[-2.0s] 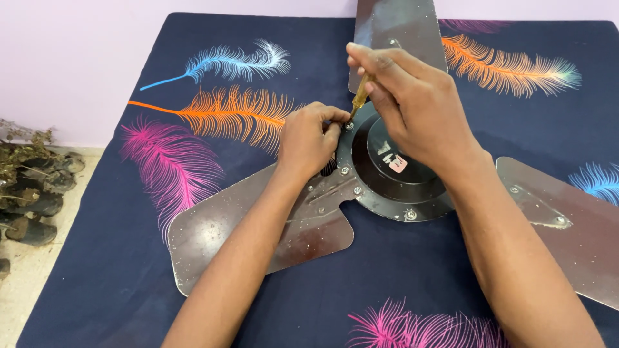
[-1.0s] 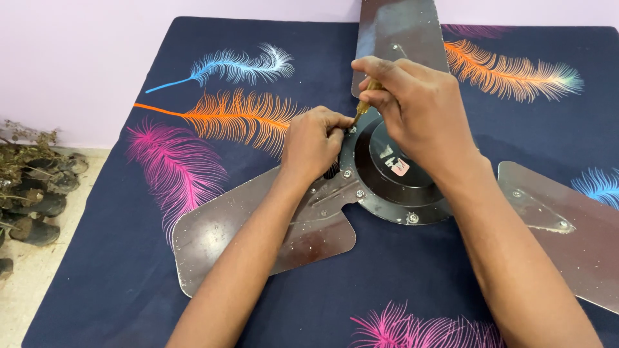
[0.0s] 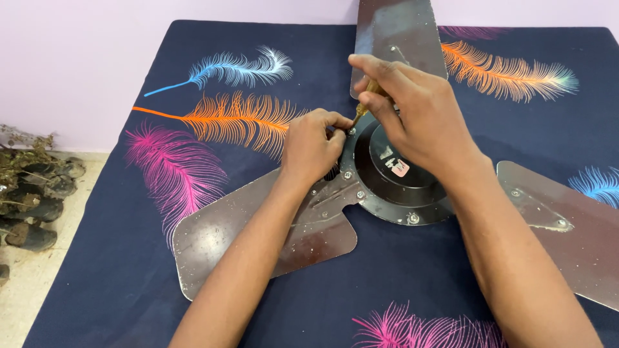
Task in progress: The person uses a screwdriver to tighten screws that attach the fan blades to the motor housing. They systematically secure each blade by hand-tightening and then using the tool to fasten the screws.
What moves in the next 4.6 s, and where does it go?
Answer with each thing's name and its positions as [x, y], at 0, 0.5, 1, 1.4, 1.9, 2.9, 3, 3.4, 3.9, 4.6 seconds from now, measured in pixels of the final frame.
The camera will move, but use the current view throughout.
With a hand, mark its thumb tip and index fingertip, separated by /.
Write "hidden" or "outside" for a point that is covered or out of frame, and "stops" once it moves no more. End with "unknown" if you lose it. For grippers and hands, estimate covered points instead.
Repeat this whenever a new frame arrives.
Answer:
right hand: [363, 96]/[355, 58] [363, 90]/[352, 65] [353, 89]/[368, 61] [370, 94]/[359, 54] [363, 96]/[349, 62] [358, 96]/[359, 63] [367, 95]/[359, 57] [363, 93]/[360, 62] [363, 94]/[349, 57] [357, 91]/[360, 62]

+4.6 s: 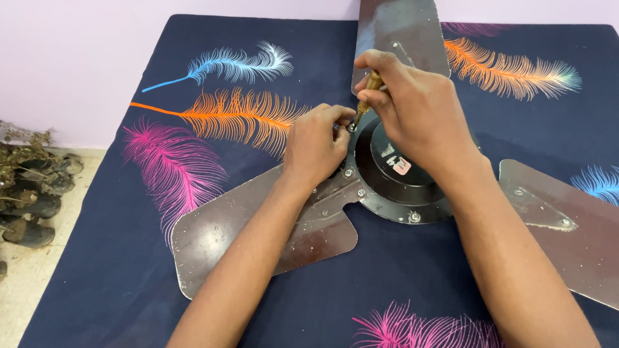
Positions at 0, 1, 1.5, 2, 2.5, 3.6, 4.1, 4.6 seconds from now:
yellow-handled screwdriver: [367, 100] [370, 93] [361, 98] [360, 98] [364, 95] [375, 90] [393, 151] [389, 166]
left hand: [341, 128]/[352, 114] [344, 129]/[352, 118] [344, 130]/[352, 120] [342, 130]/[352, 120] [343, 129]/[351, 119] [346, 122]/[351, 100] [358, 177]/[368, 165] [362, 194]/[371, 183]
right hand: [359, 89]/[362, 59] [353, 88]/[377, 60] [366, 92]/[344, 47] [363, 90]/[352, 61] [350, 95]/[371, 66] [363, 78]/[390, 68] [387, 143]/[406, 123] [380, 160]/[396, 139]

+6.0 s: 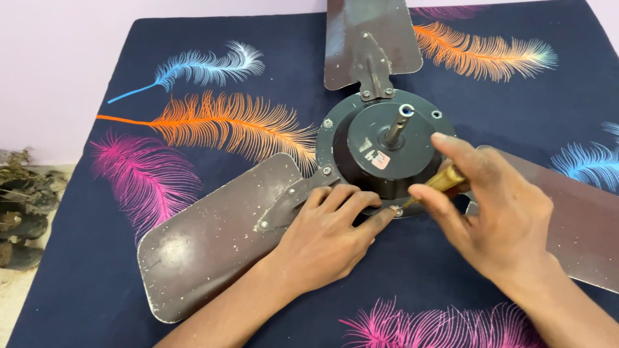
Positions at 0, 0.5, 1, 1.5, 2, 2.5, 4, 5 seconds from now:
yellow-handled screwdriver: [430, 188] [426, 190] [430, 187] [428, 187] [437, 184] [435, 189] [352, 162] [352, 172]
left hand: [370, 242]/[391, 212] [369, 241]/[394, 209] [370, 243]/[393, 211] [370, 242]/[393, 210] [369, 242]/[394, 210] [361, 225]/[374, 197] [349, 189]/[346, 176] [349, 191]/[349, 178]
right hand: [417, 189]/[447, 141] [411, 193]/[426, 153] [420, 188]/[434, 143] [408, 188]/[422, 154] [425, 176]/[452, 139] [413, 182]/[439, 146] [340, 165]/[338, 130] [348, 174]/[342, 143]

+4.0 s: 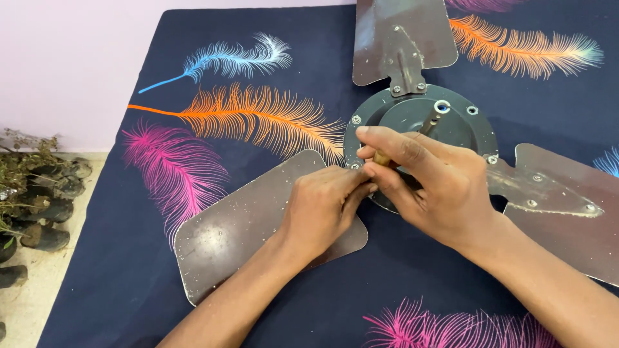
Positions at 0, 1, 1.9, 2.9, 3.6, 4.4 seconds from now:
yellow-handled screwdriver: [380, 160] [379, 171] [396, 166] [389, 165] [383, 169] [391, 167]
right hand: [366, 164]/[367, 127] [374, 173]/[370, 141] [394, 163]/[402, 125] [393, 170]/[387, 128] [372, 169]/[378, 141] [376, 164]/[385, 130]

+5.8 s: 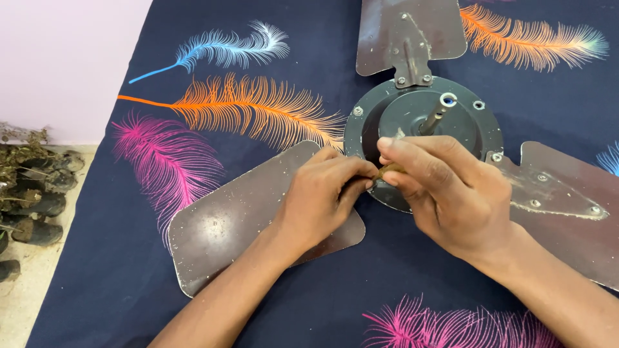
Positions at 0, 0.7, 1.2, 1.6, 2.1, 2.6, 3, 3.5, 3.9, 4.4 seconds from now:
yellow-handled screwdriver: [389, 170] [387, 170] [388, 171] [399, 162] [398, 164] [399, 166] [427, 172] [416, 184] [414, 186] [412, 181]
left hand: [370, 185]/[374, 173] [366, 185]/[369, 170] [362, 184]/[373, 173] [349, 174]/[365, 160] [357, 183]/[372, 172] [352, 187]/[375, 170] [351, 187]/[374, 171] [351, 188]/[376, 172] [352, 186]/[373, 170] [357, 188]/[374, 173]
right hand: [383, 170]/[387, 140] [385, 179]/[374, 161] [378, 173]/[390, 148] [391, 156]/[405, 120] [390, 159]/[406, 127] [404, 176]/[398, 137] [446, 184]/[429, 158] [455, 205]/[423, 172] [438, 207]/[428, 177] [417, 195]/[426, 174]

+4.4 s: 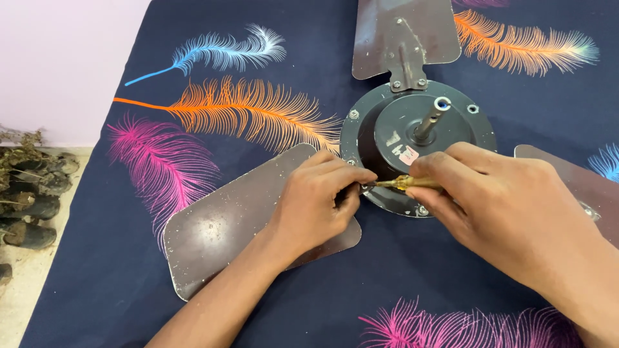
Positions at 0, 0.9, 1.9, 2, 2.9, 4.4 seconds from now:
yellow-handled screwdriver: [410, 183] [399, 182] [392, 173] [389, 173] [380, 176] [364, 128]
left hand: [355, 189]/[372, 175] [368, 191]/[372, 176] [358, 186]/[371, 173] [358, 186]/[371, 174] [345, 178]/[358, 160] [343, 172]/[352, 153]
right hand: [415, 197]/[424, 176] [397, 195]/[407, 170] [399, 175]/[398, 148] [400, 176]/[392, 148] [379, 182]/[373, 147] [354, 127]/[352, 81]

